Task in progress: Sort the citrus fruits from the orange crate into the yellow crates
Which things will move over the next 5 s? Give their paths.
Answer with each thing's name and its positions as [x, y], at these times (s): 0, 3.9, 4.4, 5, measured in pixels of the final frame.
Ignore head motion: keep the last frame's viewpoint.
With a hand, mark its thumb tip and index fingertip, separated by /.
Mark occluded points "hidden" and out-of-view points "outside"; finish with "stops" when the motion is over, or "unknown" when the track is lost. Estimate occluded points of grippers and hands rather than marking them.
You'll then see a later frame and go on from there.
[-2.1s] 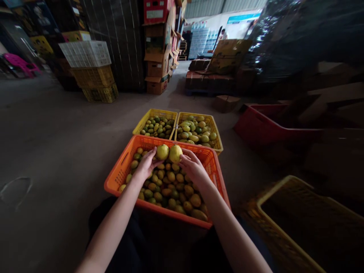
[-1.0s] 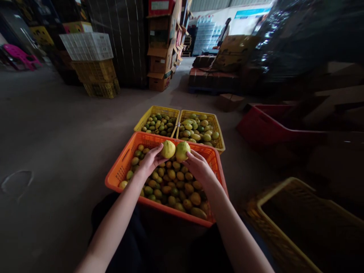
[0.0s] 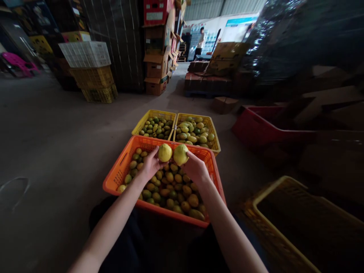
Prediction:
dark green citrus fruit: hidden [189, 164] [205, 158] [206, 157]
left hand: [160, 148]/[165, 149] [163, 179]/[163, 182] unknown
right hand: [187, 152]/[182, 148] [194, 158]/[191, 158] [210, 152]/[204, 155] [209, 150]/[202, 154]

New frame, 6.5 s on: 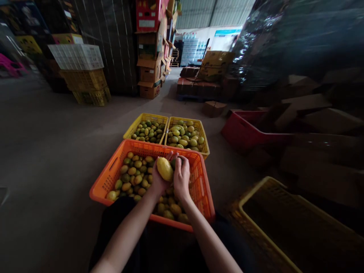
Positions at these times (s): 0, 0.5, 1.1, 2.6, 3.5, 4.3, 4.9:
dark green citrus fruit: [173, 164] [162, 161] [149, 159] [158, 166] [161, 162] [160, 162] [161, 166]
long yellow lemon: [165, 169] [158, 173] [174, 161] [172, 166] [179, 162] [173, 163] [174, 167]
right hand: [178, 159]/[177, 156] [153, 179]/[158, 163] [169, 166]/[176, 154] [174, 159]/[170, 158] [174, 167]/[183, 156] [177, 164]/[178, 160] [170, 164]/[171, 164]

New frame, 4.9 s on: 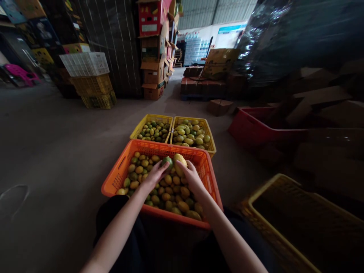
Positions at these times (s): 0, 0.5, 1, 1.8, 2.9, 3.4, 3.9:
dark green citrus fruit: [167, 163] [170, 161] [164, 164] [159, 163] [154, 155] [152, 158] hidden
long yellow lemon: [180, 164] [181, 164] [178, 166] [176, 167] [167, 163] [170, 163] [185, 165]
left hand: [169, 162]/[170, 160] [166, 160]/[167, 160] [170, 167]/[168, 163] [155, 154]/[165, 163] [149, 153]/[154, 153] [148, 154]/[153, 149] unknown
right hand: [177, 161]/[178, 161] [186, 154]/[178, 156] [176, 158]/[173, 161] [177, 159]/[173, 164] [171, 163]/[171, 159] [174, 160]/[171, 158] [188, 154]/[180, 157]

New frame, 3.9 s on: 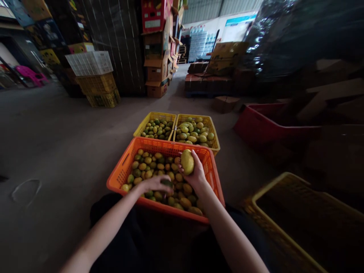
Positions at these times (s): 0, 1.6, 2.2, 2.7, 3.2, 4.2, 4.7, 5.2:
large plump yellow lemon: hidden hidden hidden hidden [176, 172] [196, 160] stops
right hand: [190, 150]/[182, 154] [195, 155]/[194, 154] [196, 157]/[195, 154] [197, 156]/[197, 153] [199, 156]/[198, 154] [199, 154]/[196, 153] stops

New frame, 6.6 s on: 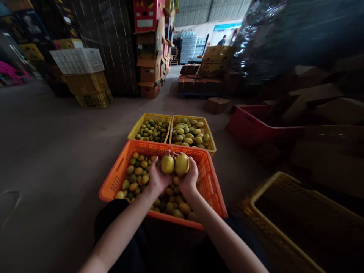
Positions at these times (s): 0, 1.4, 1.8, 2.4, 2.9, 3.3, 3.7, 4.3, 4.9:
large plump yellow lemon: [182, 165] [175, 165] [178, 167] [178, 168] [178, 170] [176, 170] [176, 171] [176, 170] [177, 164]
small yellow lemon: [167, 164] [162, 166] [157, 164] [156, 164] [156, 166] [156, 169] [156, 167] [154, 167] [154, 163]
left hand: [159, 156]/[168, 151] [159, 161]/[163, 160] [153, 157]/[159, 159] [154, 158]/[158, 157] [152, 159]/[156, 159] [151, 161]/[158, 160] [153, 162]/[159, 160] [151, 161]/[156, 159] [150, 160]/[158, 160]
right hand: [188, 157]/[182, 154] [181, 157]/[177, 159] [182, 160]/[179, 160] [181, 160]/[179, 161] [182, 162]/[179, 162] [178, 164]/[176, 162] [177, 163]/[175, 162] [177, 163]/[174, 163] [179, 158]/[175, 159]

